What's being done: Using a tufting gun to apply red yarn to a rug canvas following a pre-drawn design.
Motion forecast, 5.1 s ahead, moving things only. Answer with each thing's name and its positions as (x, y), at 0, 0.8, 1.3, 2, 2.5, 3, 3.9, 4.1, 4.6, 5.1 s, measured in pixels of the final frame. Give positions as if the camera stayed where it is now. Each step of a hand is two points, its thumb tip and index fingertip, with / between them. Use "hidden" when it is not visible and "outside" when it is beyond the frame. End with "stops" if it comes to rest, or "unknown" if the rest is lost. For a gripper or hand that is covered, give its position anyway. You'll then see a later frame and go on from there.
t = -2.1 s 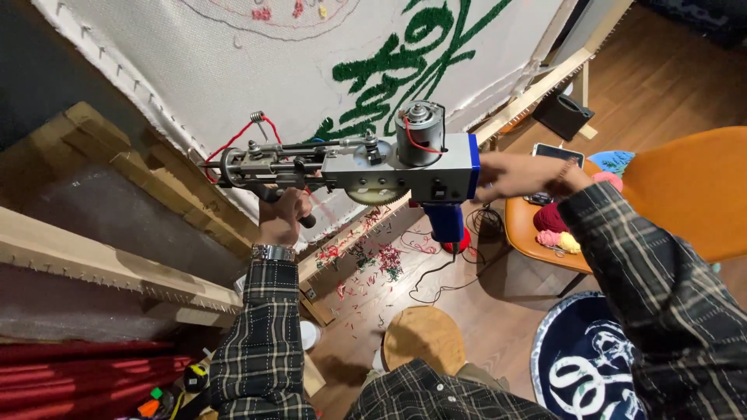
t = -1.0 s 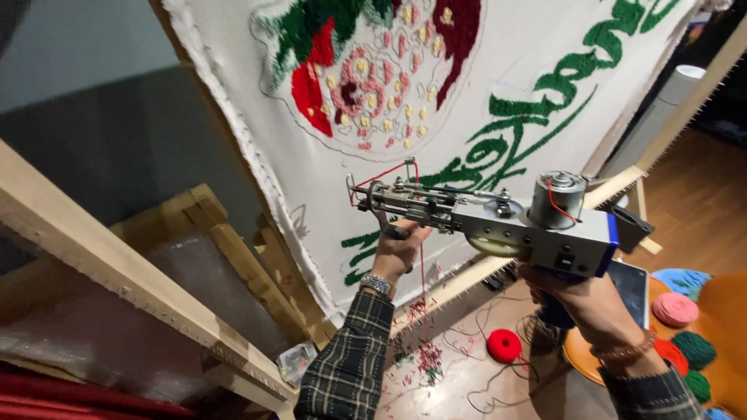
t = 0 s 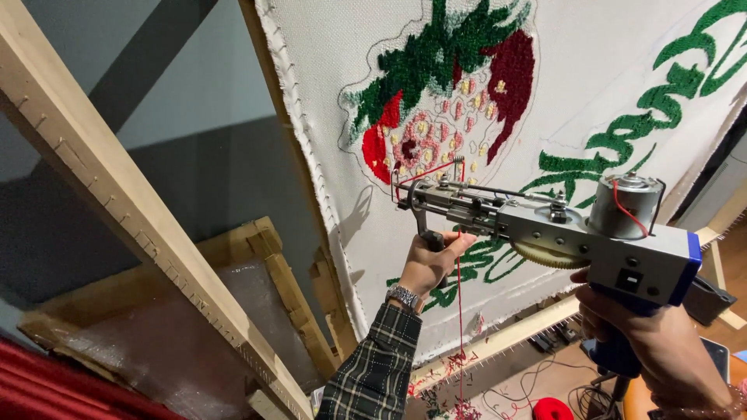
silver and blue tufting gun: (554, 237) (553, 226) (544, 220) (511, 221) (498, 217) (498, 219) (496, 217) (499, 219) (545, 235) (550, 239)
left hand: (473, 237)/(468, 241) (470, 237)/(472, 241) (470, 235)/(470, 235) (464, 218)/(450, 228) (453, 212)/(423, 226) (449, 214)/(423, 224) (440, 208)/(419, 218) (445, 209)/(422, 218) (472, 223)/(466, 235) (483, 234)/(481, 240)
right hand: (576, 291)/(573, 281) (573, 283)/(584, 282) (566, 277)/(572, 269) (526, 271)/(540, 285) (510, 265)/(527, 295) (518, 263)/(516, 277) (526, 255)/(512, 273) (531, 250)/(508, 262) (596, 279)/(560, 276) (607, 290)/(564, 286)

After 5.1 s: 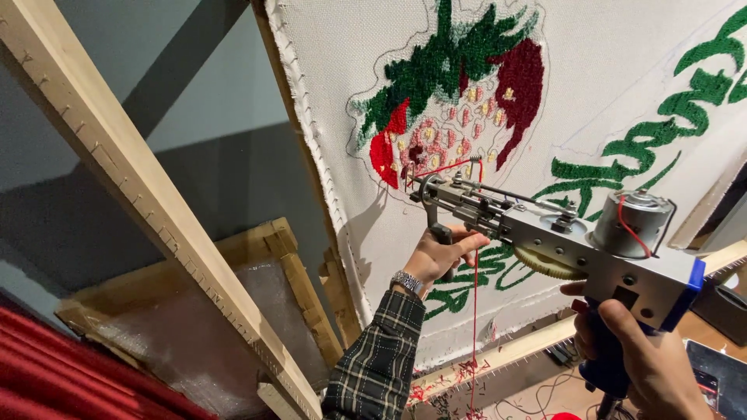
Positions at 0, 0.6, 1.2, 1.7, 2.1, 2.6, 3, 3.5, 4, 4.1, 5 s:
silver and blue tufting gun: (553, 245) (542, 247) (539, 229) (524, 219) (505, 209) (501, 212) (505, 205) (504, 203) (506, 199) (506, 198) (542, 202)
left hand: (487, 238)/(485, 245) (477, 242)/(478, 244) (473, 223)/(472, 224) (468, 218)/(463, 219) (458, 208)/(457, 212) (449, 204)/(445, 224) (451, 198)/(451, 198) (450, 198)/(437, 205) (448, 198)/(450, 202) (444, 199)/(448, 190) (472, 196)/(474, 204)
right hand: (607, 297)/(566, 292) (585, 294)/(563, 303) (577, 272)/(550, 274) (557, 260)/(541, 270) (521, 252)/(532, 288) (517, 254)/(532, 288) (518, 244)/(536, 265) (525, 238)/(528, 260) (526, 234)/(512, 252) (523, 233)/(516, 251) (575, 242)/(551, 246)

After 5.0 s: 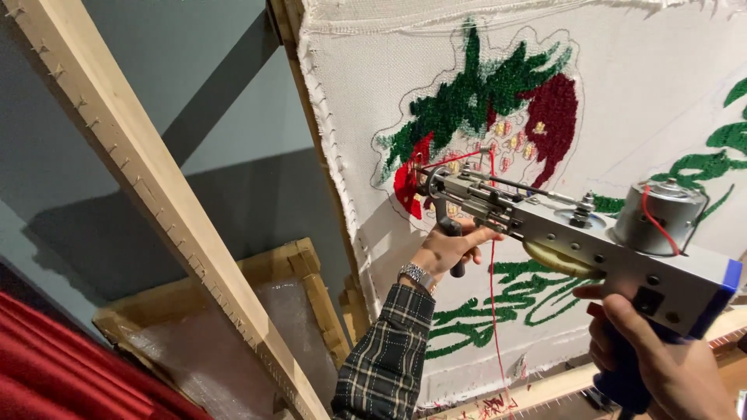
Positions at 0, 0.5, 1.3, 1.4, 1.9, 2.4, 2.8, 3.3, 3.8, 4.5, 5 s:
silver and blue tufting gun: (570, 244) (607, 261) (573, 268) (569, 268) (546, 253) (529, 243) (535, 238) (538, 229) (536, 228) (564, 237) (599, 246)
left hand: (494, 232)/(496, 239) (518, 247)/(520, 251) (508, 266)/(506, 267) (506, 265)/(503, 266) (494, 250)/(488, 254) (481, 236)/(476, 248) (477, 229)/(480, 232) (476, 221)/(481, 230) (476, 216)/(483, 219) (496, 231)/(499, 234) (518, 241)/(517, 241)
right hand: (605, 292)/(580, 293) (656, 316)/(612, 308) (615, 322)/(584, 318) (611, 320)/(582, 318) (573, 301)/(577, 325) (556, 288)/(549, 306) (561, 280)/(540, 291) (566, 272)/(542, 283) (564, 265)/(547, 289) (602, 282)/(572, 292) (646, 302)/(605, 309)

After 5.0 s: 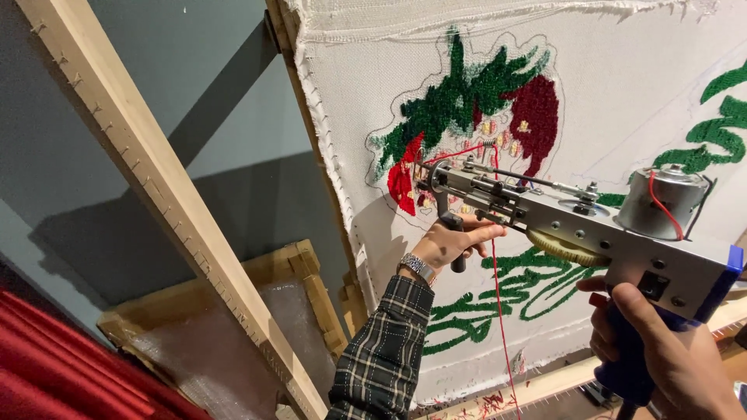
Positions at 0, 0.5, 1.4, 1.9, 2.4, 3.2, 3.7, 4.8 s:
silver and blue tufting gun: (574, 232) (565, 251) (563, 270) (550, 286) (542, 284) (519, 270) (515, 265) (517, 250)
left hand: (502, 231)/(502, 232) (501, 249)/(504, 252) (500, 263)/(504, 264) (476, 291)/(485, 286) (488, 275)/(465, 285) (463, 268)/(458, 267) (438, 272)/(464, 258) (464, 241)/(450, 257)
right hand: (614, 280)/(580, 290) (607, 301)/(583, 311) (602, 325)/(582, 320) (585, 338)/(566, 332) (574, 337)/(564, 343) (536, 319)/(539, 331) (528, 307)/(541, 317) (535, 294)/(535, 310)

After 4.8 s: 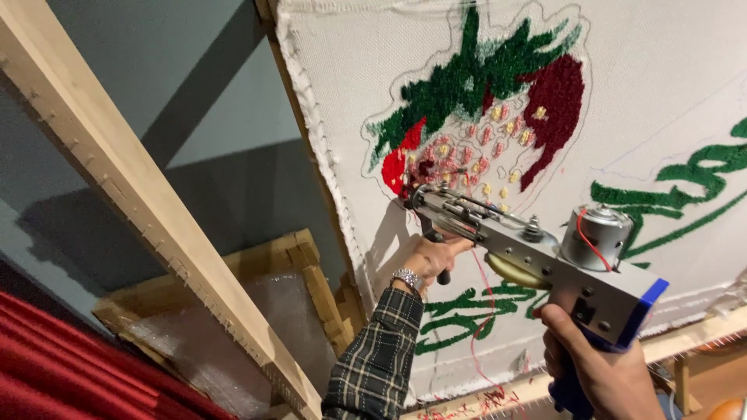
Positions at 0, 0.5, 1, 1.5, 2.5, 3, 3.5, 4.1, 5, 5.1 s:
silver and blue tufting gun: (528, 257) (529, 257) (532, 254) (533, 248) (537, 236) (539, 231) (545, 231) (546, 234) (540, 229) (540, 230)
left hand: (468, 243)/(452, 259) (458, 256)/(470, 242) (463, 245)/(456, 250) (451, 253)/(472, 237) (479, 220)/(463, 235) (476, 219)/(453, 236) (476, 219)/(450, 232) (474, 223)/(458, 240) (463, 234)/(456, 237) (475, 223)/(455, 238)
right hand: (546, 311)/(546, 329) (547, 306)/(547, 323) (552, 299)/(538, 317) (554, 296)/(536, 306) (557, 284)/(546, 304) (560, 284)/(543, 304) (569, 282)/(543, 295) (572, 286)/(545, 295) (556, 294)/(541, 307) (555, 292)/(544, 309)

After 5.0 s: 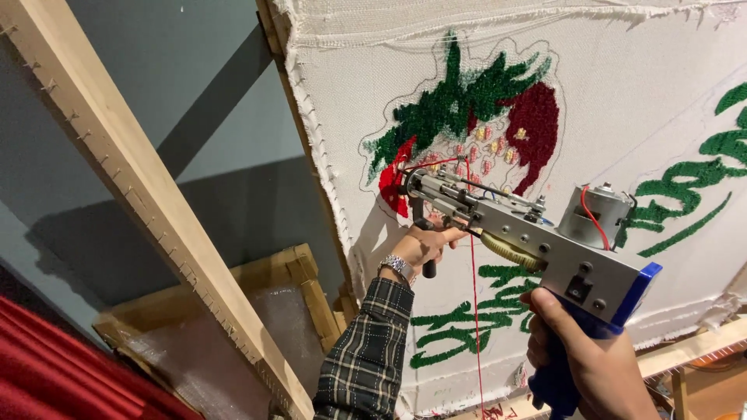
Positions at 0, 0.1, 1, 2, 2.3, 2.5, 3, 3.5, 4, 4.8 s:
silver and blue tufting gun: (525, 237) (525, 238) (511, 245) (565, 250) (602, 255) (599, 264) (592, 283) (582, 302) (562, 304) (544, 296)
left hand: (456, 244)/(448, 247) (466, 233)/(448, 248) (454, 236)/(456, 245) (489, 237)/(473, 252) (509, 242)/(503, 249) (514, 257)/(502, 270) (496, 280)/(493, 261) (512, 297)/(510, 297) (497, 301)/(499, 301) (487, 298)/(486, 297)
right hand: (539, 295)/(526, 308) (538, 294)/(528, 310) (524, 302)/(539, 322) (588, 312)/(575, 299) (630, 321)/(606, 308) (631, 333)/(607, 320) (626, 353)/(604, 343) (618, 373)/(603, 364) (592, 370)/(583, 368) (569, 356)/(563, 357)

